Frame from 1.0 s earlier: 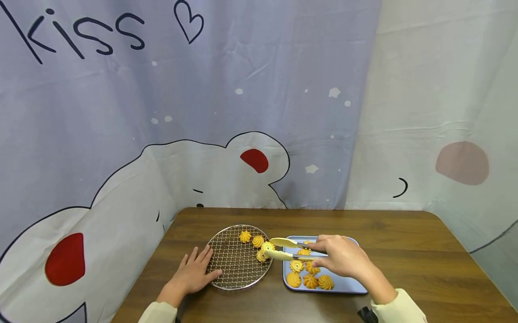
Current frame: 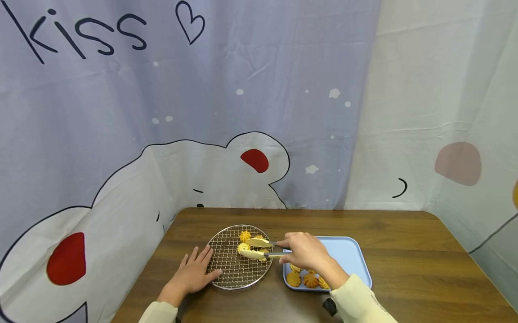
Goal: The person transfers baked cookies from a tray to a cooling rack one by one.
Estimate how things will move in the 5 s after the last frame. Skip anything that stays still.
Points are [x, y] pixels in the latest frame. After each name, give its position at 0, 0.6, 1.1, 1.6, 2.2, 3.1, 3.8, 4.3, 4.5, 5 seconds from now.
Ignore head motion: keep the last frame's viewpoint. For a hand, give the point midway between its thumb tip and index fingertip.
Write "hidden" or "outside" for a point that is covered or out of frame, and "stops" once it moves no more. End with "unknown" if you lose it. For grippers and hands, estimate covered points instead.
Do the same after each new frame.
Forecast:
metal tongs with yellow tips: [270, 249] [268, 251] [272, 251] [297, 253] [326, 262] [363, 284] [358, 277] [357, 275] [357, 275] [357, 271]
golden swirl cookie: [324, 284] [324, 284] [324, 284] [324, 284] [324, 284] [324, 284] [324, 284] [325, 275] [325, 274] [325, 268]
right hand: [275, 251] [272, 252] [277, 252] [302, 256] [332, 265] [367, 287] [363, 281] [361, 280] [362, 280] [362, 274]

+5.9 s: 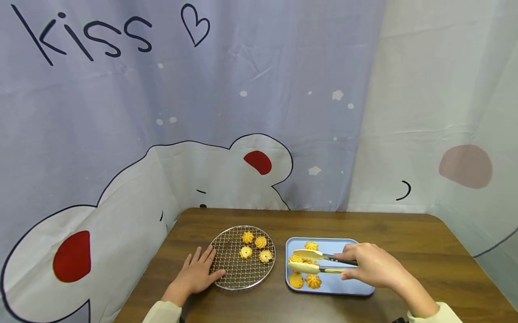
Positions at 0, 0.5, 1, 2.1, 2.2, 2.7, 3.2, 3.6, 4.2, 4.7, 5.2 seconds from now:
metal tongs with yellow tips: [325, 263] [297, 253] [270, 245] [253, 241] [253, 240] [257, 239] [275, 242] [289, 242] [309, 248] [326, 255] [341, 268]
golden swirl cookie: [296, 260] [269, 252] [246, 243] [233, 241] stops
right hand: [331, 266] [303, 255] [276, 248] [255, 242] [255, 242] [261, 241] [279, 243] [293, 243] [315, 250] [332, 258] [347, 270]

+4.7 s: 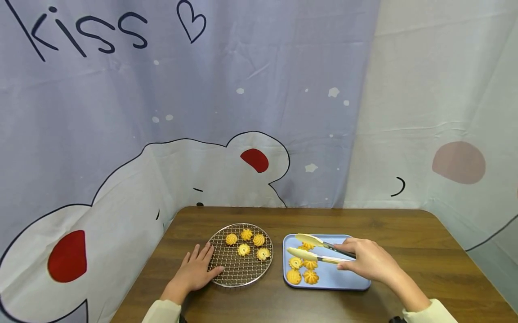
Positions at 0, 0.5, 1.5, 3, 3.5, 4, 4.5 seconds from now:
metal tongs with yellow tips: [324, 251] [339, 264] [342, 264] [345, 261] [340, 259] [328, 257] [318, 255]
golden star-shaped cookie: [311, 265] [311, 265] [311, 265] [313, 259] [309, 257] [296, 254] [285, 252]
right hand: [329, 254] [344, 266] [347, 266] [350, 264] [346, 262] [334, 259] [323, 256]

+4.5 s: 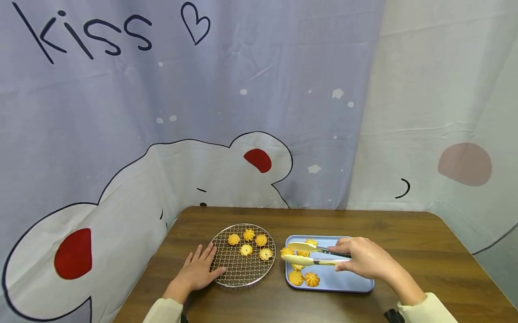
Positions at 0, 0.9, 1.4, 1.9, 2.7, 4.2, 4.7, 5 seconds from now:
metal tongs with yellow tips: [320, 256] [294, 253] [285, 255] [284, 257] [286, 255] [327, 250] [338, 249] [340, 247]
golden star-shaped cookie: [287, 253] [264, 253] [255, 257] [254, 261] stops
right hand: [325, 257] [301, 254] [291, 256] [288, 258] [291, 255] [332, 252] [343, 252] [345, 250]

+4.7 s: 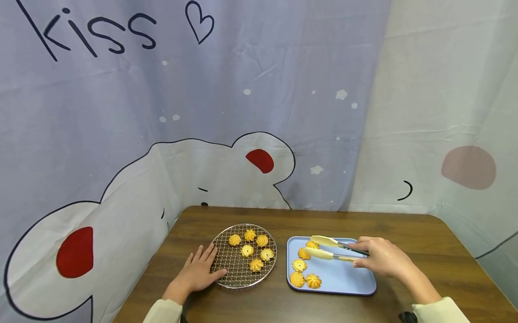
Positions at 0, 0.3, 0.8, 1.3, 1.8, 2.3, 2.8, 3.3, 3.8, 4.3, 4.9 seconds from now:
metal tongs with yellow tips: [340, 251] [342, 249] [342, 249] [343, 250] [343, 250] [343, 250] [342, 249] [342, 249] [345, 250] [343, 249] [325, 246]
golden star-shaped cookie: [312, 245] [312, 245] [312, 245] [312, 245] [312, 245] [312, 245] [312, 245] [312, 245] [315, 246] [311, 245] [294, 245]
right hand: [344, 254] [346, 253] [347, 252] [349, 253] [348, 253] [349, 254] [347, 253] [347, 252] [350, 253] [348, 252] [330, 248]

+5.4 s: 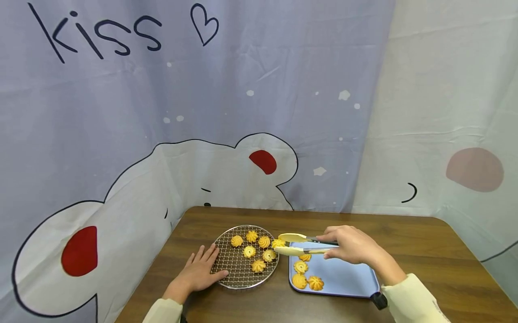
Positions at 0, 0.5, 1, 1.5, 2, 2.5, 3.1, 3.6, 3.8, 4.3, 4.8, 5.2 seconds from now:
metal tongs with yellow tips: [309, 245] [287, 246] [271, 246] [258, 247] [251, 248] [252, 248] [275, 244] [300, 246] [308, 246] [324, 249] [330, 252] [332, 253]
golden star-shaped cookie: [278, 245] [258, 248] [244, 249] [232, 250] [226, 251] stops
right hand: [315, 246] [293, 246] [276, 246] [263, 246] [256, 246] [256, 248] [279, 246] [305, 247] [313, 248] [329, 250] [335, 254] [337, 256]

